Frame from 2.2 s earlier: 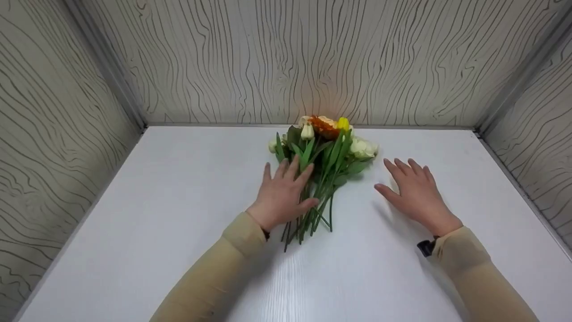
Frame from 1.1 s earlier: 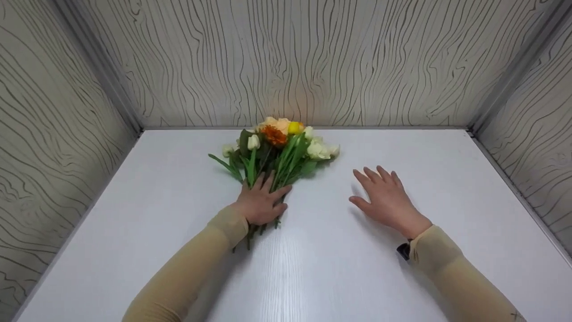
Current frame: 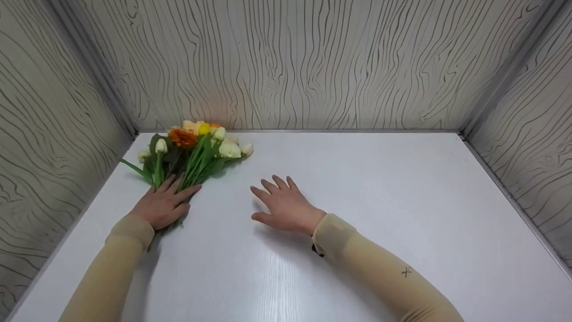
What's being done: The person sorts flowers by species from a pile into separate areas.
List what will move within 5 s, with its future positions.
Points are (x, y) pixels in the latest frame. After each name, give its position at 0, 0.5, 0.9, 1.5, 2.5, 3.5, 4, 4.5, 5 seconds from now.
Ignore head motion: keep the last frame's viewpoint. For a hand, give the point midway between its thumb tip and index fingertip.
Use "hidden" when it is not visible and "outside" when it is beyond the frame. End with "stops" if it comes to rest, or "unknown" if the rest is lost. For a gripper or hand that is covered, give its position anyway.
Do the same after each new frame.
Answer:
yellow tulip: (193, 161) (197, 160) (197, 160) (195, 160) (280, 152) (310, 163) (375, 153) (450, 173) (448, 176)
left hand: (204, 202) (201, 192) (193, 182) (195, 186) (288, 170) (321, 180) (334, 189) unknown

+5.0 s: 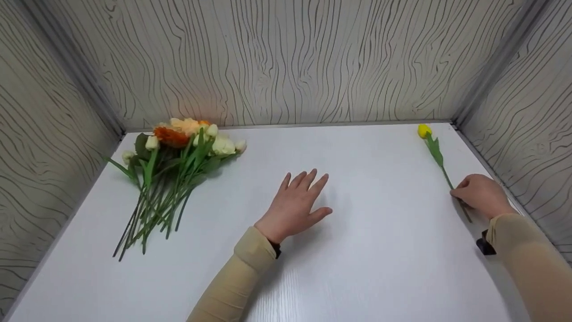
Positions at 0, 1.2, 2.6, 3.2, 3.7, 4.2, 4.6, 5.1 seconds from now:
white tulip: (147, 180) (149, 179) (259, 156) (309, 154) (311, 153) (374, 155) (423, 164) (424, 166)
right hand: (462, 201) (304, 209) (304, 207) (316, 198) (317, 196) (391, 187) (440, 194) (439, 191)

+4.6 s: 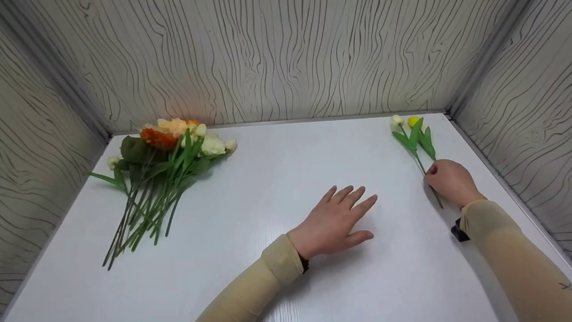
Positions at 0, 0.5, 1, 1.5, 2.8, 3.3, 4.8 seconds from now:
pink-tinged cream tulip: hidden hidden hidden (182, 165) (193, 164) (266, 141) (382, 144)
right hand: (434, 187) (434, 184) (388, 179) (306, 202) (271, 215) (280, 199) (396, 177)

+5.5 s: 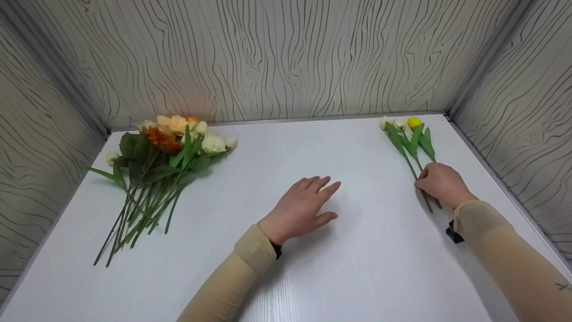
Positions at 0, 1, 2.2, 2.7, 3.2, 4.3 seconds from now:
orange sunflower: (147, 168) (147, 168) (152, 169) (167, 159) (279, 150) (333, 143)
left hand: (344, 207) (189, 170) (143, 206) (175, 187) (282, 164) (310, 169)
right hand: (425, 192) (326, 192) unknown

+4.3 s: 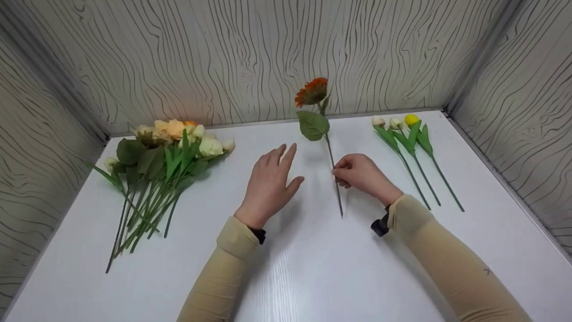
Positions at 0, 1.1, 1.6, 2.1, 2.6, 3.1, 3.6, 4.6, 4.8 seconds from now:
orange sunflower: (328, 143) (346, 159) stops
white tulip with spread leaves: (123, 192) (123, 192) (123, 192) (123, 192) (120, 191) (120, 170) (255, 162) (297, 151) (299, 147)
left hand: (307, 170) (338, 201) (285, 180) (138, 201) (132, 210) (133, 182) (260, 172) (304, 163) (306, 162)
right hand: (340, 181) (360, 188) (352, 170) (293, 207) (280, 212) (288, 202) (300, 204) (306, 197) (315, 190)

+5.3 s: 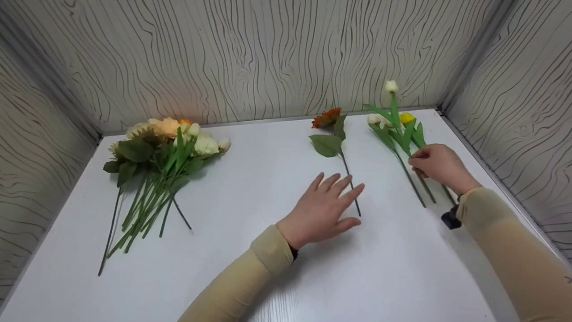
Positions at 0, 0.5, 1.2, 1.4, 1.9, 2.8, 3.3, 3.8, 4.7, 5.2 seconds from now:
white tulip with spread leaves: (406, 146) (417, 153) stops
cream sunflower: (155, 167) (155, 167) (155, 167) (155, 167) (155, 166) (152, 166) (179, 153) (272, 146) (287, 153) (300, 155)
left hand: (368, 211) (381, 225) (324, 198) (271, 184) (167, 182) (165, 184) (193, 159) (279, 155) (295, 167) (291, 165)
right hand: (413, 171) (433, 186) (418, 173) (391, 173) (289, 202) (248, 220) (265, 206) (292, 199) (295, 205) (310, 188)

